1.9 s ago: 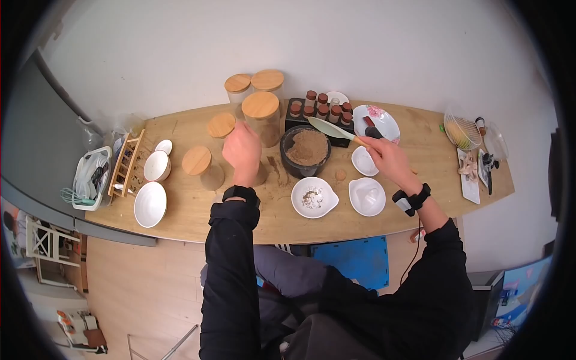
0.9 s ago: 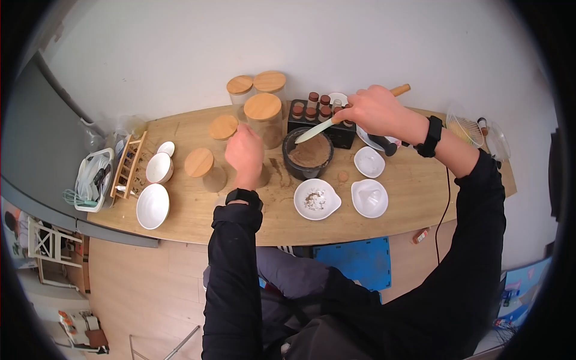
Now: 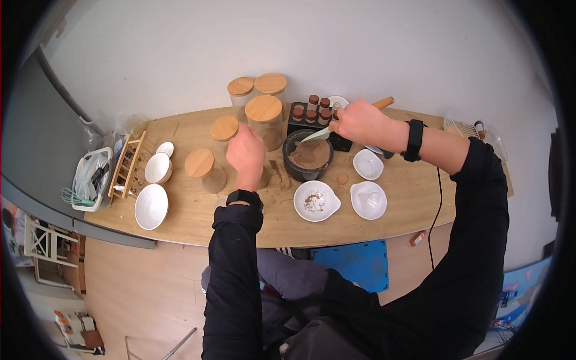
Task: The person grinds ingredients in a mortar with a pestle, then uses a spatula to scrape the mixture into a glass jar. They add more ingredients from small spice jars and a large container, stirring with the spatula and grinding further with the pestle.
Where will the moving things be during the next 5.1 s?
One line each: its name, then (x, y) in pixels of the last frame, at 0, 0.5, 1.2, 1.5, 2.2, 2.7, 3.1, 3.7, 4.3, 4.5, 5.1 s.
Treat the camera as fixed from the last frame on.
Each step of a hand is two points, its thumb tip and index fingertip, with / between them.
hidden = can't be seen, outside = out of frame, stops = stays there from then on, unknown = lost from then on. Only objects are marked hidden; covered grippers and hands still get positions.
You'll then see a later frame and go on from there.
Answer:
mint green spoon spatula with wooden handle: (337, 127) (333, 136) (344, 116) (327, 155) (345, 126) (340, 129) (335, 135) (344, 128) (340, 134) (333, 133) (346, 131)
right hand: (346, 128)/(340, 126) (347, 138)/(345, 135) (347, 135)/(344, 130) (341, 138)/(340, 135) (355, 121)/(360, 119) (348, 121)/(347, 118) (340, 133)/(346, 131) (345, 126)/(361, 125) (344, 133)/(352, 132) (334, 131)/(342, 131) (348, 127)/(362, 132)

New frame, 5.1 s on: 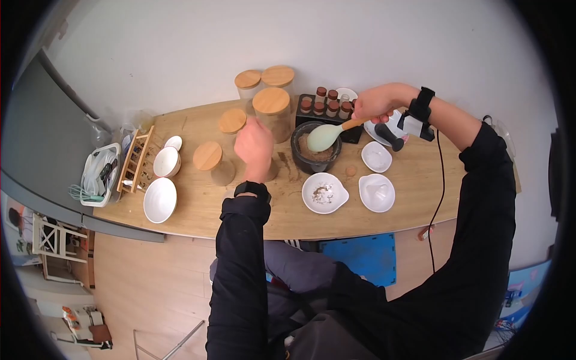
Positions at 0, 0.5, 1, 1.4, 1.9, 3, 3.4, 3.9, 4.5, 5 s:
mint green spoon spatula with wooden handle: (354, 122) (368, 144) (372, 133) (373, 126) (375, 130) (360, 156) (366, 147) (364, 151) (368, 157) (369, 159)
left hand: (258, 120)/(257, 127) (266, 128)/(261, 125) (268, 145)/(252, 140) (280, 148)/(275, 142) (294, 157)/(295, 150) stops
right hand: (356, 119)/(369, 124) (375, 139)/(384, 148) (383, 139)/(380, 131) (385, 128)/(382, 124) (387, 132)/(383, 129) (380, 154)/(364, 149) (385, 142)/(376, 142) (381, 148)/(375, 148) (384, 155)/(377, 154) (385, 160)/(378, 159)

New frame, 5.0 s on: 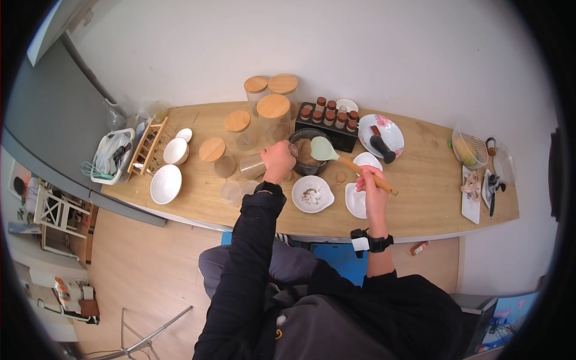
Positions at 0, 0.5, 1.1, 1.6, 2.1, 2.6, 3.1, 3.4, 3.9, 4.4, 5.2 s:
mint green spoon spatula with wooden handle: (352, 166) (349, 168) (353, 167) (345, 163) (337, 169) (348, 164) (340, 168) (348, 167) (351, 169) (348, 167) (349, 151)
right hand: (366, 169)/(360, 168) (370, 175)/(363, 172) (373, 176)/(367, 172) (359, 173)/(355, 168) (352, 176)/(345, 173) (358, 170)/(353, 167) (357, 173)/(350, 170) (369, 174)/(361, 171) (377, 177)/(368, 174) (373, 172)/(364, 170) (372, 152)/(363, 151)

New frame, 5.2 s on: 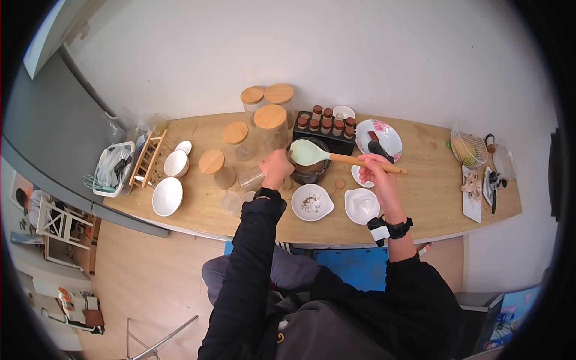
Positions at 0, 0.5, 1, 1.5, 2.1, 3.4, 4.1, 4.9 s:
mint green spoon spatula with wooden handle: (346, 159) (346, 160) (345, 163) (347, 163) (350, 167) (347, 172) (350, 169) (351, 165)
right hand: (368, 159)/(359, 159) (368, 161)/(359, 161) (367, 165)/(358, 165) (363, 165)/(356, 164) (373, 171)/(364, 169) (368, 175)/(359, 173) (374, 174)/(364, 171) (368, 166)/(360, 166)

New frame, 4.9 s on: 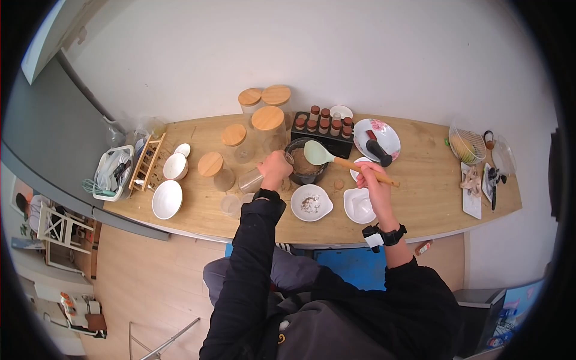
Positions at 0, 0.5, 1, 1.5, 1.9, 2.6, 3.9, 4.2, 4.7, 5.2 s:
narrow-mouthed open glass jar: (259, 175) (259, 174) (258, 175) (259, 174) (259, 175) (259, 175) (266, 168) stops
left hand: (287, 167)/(285, 159) (286, 165)/(285, 159) (286, 167)/(285, 159) (286, 167)/(285, 158) (286, 168)/(285, 159) (286, 167)/(285, 159) (275, 161)/(276, 155) (281, 161)/(282, 155) (284, 160)/(283, 153) (285, 164)/(283, 152)
right hand: (366, 166)/(358, 165) (361, 160)/(355, 158) (375, 162)/(365, 160) (370, 163)/(359, 162) (368, 163)/(359, 162) (361, 174)/(354, 171) (369, 175)/(360, 173) (366, 177)/(359, 175) (361, 171)/(356, 166) (358, 170)/(354, 165)

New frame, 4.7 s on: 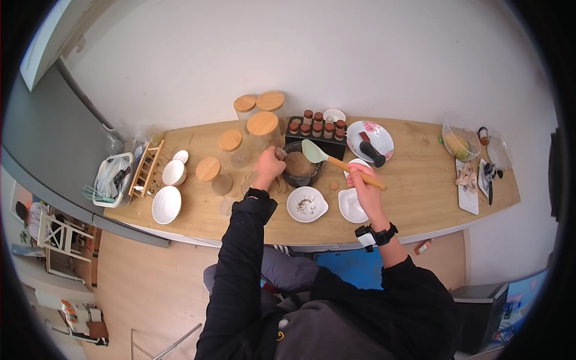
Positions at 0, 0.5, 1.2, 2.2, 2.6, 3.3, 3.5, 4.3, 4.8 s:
mint green spoon spatula with wooden handle: (343, 166) (340, 165) (337, 169) (342, 159) (336, 157) (324, 134) (327, 137) (340, 151) (343, 157)
narrow-mouthed open glass jar: (267, 168) (266, 170) (260, 175) (254, 178) stops
right hand: (353, 170)/(348, 165) (350, 169)/(346, 165) (356, 170)/(350, 168) (369, 158)/(358, 159) (365, 153)/(353, 155) (344, 118)/(335, 125) (348, 121)/(339, 128) (362, 141)/(353, 145) (370, 150)/(360, 153)

